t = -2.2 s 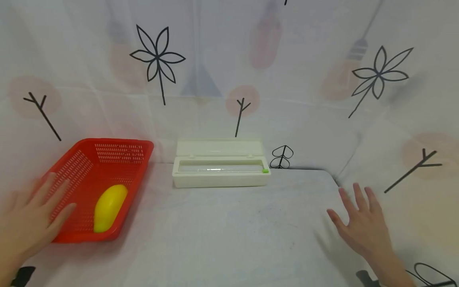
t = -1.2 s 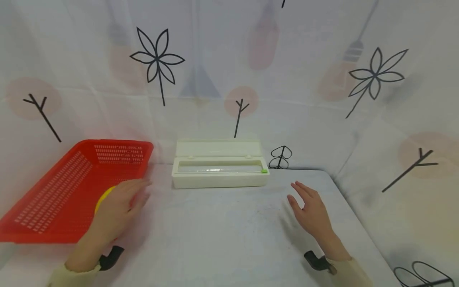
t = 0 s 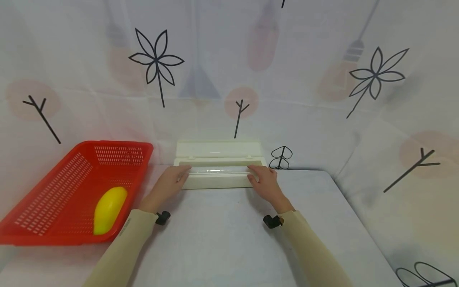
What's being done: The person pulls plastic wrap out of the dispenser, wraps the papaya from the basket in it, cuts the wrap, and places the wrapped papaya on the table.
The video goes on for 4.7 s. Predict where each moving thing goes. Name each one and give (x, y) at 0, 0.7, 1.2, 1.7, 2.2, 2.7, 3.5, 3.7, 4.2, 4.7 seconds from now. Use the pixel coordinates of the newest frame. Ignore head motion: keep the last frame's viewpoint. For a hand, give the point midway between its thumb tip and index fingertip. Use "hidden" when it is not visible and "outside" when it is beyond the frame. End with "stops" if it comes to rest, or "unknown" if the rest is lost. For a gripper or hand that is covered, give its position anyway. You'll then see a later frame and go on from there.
clear plastic wrap sheet: (219, 171) (220, 170) (220, 170) (220, 169) (220, 168) (220, 166) (221, 164) (222, 163) stops
left hand: (196, 171) (198, 164) (197, 165) (195, 165) (191, 163) (189, 160) (188, 155) (186, 153) (183, 149) (179, 148)
right hand: (255, 171) (256, 166) (257, 166) (259, 166) (260, 164) (262, 163) (268, 159) (270, 157) (273, 153) (277, 152)

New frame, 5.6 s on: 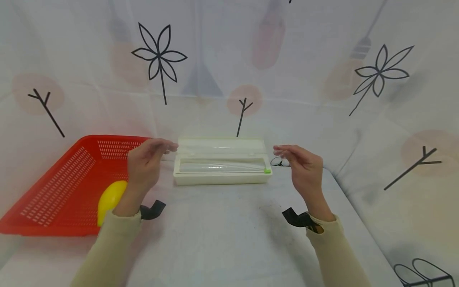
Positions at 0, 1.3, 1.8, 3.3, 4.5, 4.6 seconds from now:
clear plastic wrap sheet: (224, 155) (222, 200) (221, 214) (220, 217) stops
left hand: (175, 144) (172, 217) (181, 251) (186, 256) (143, 203) (133, 193)
right hand: (289, 150) (287, 222) (272, 252) (267, 242) stops

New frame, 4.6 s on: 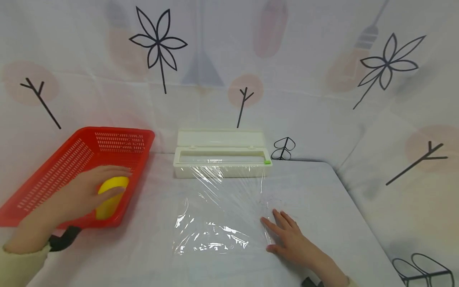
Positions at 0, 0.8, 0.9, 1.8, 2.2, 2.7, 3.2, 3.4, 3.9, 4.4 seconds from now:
yellow papaya: (111, 197) (111, 197) (111, 197) (110, 194) (109, 176) (110, 160) (150, 169) (173, 179) (209, 191) (225, 196)
left hand: (134, 186) (127, 179) (127, 181) (122, 179) (114, 161) (109, 145) (149, 158) (171, 170) (207, 187) (220, 197)

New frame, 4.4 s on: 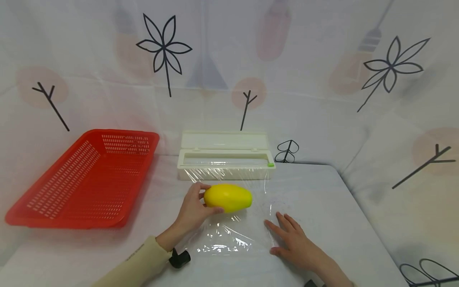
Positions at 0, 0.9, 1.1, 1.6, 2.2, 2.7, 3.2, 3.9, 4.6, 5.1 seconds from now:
clear plastic wrap sheet: (225, 215) (225, 215) (225, 215) (225, 215) (225, 215) (225, 215) (225, 204) (225, 194) stops
left hand: (224, 199) (221, 202) (217, 202) (194, 220) (187, 252) (187, 248) (189, 231) (191, 194) (195, 188) (195, 187)
right hand: (274, 239) (276, 233) (277, 231) (274, 236) (277, 250) (277, 247) (278, 227) (275, 193) stops

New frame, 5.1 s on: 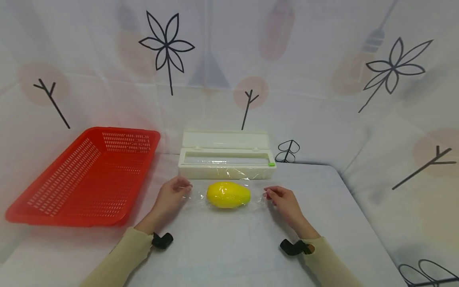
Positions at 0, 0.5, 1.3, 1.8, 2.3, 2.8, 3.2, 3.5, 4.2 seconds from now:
yellow papaya: (228, 195) (227, 196) (227, 196) (227, 193) (227, 189) (227, 184) (227, 185) (227, 185) (228, 189)
clear plastic wrap sheet: (229, 191) (230, 192) (228, 189) (228, 188) (227, 186) (228, 182) (228, 182) (228, 183) (230, 187)
left hand: (196, 186) (215, 200) (223, 202) (224, 197) (224, 191) (223, 184) (223, 185) stops
right hand: (274, 191) (278, 188) (246, 200) (243, 195) (241, 189) (241, 185) (241, 185) (242, 184) (244, 188)

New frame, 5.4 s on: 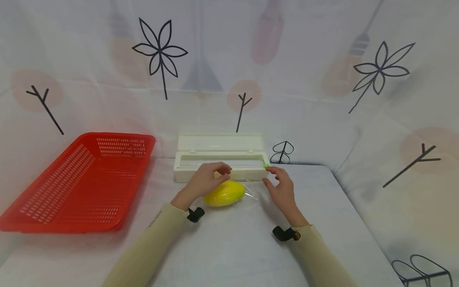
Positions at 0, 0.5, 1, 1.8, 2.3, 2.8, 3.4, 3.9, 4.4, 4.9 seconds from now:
green sliding cutter: (267, 166) (267, 166) (267, 166) (266, 166) (266, 166) (265, 166) (263, 166) (258, 166) (251, 166) (242, 166)
left hand: (237, 175) (263, 164) (270, 166) (273, 165) (271, 166) (273, 166) (272, 167) (265, 169) (258, 168) (249, 168)

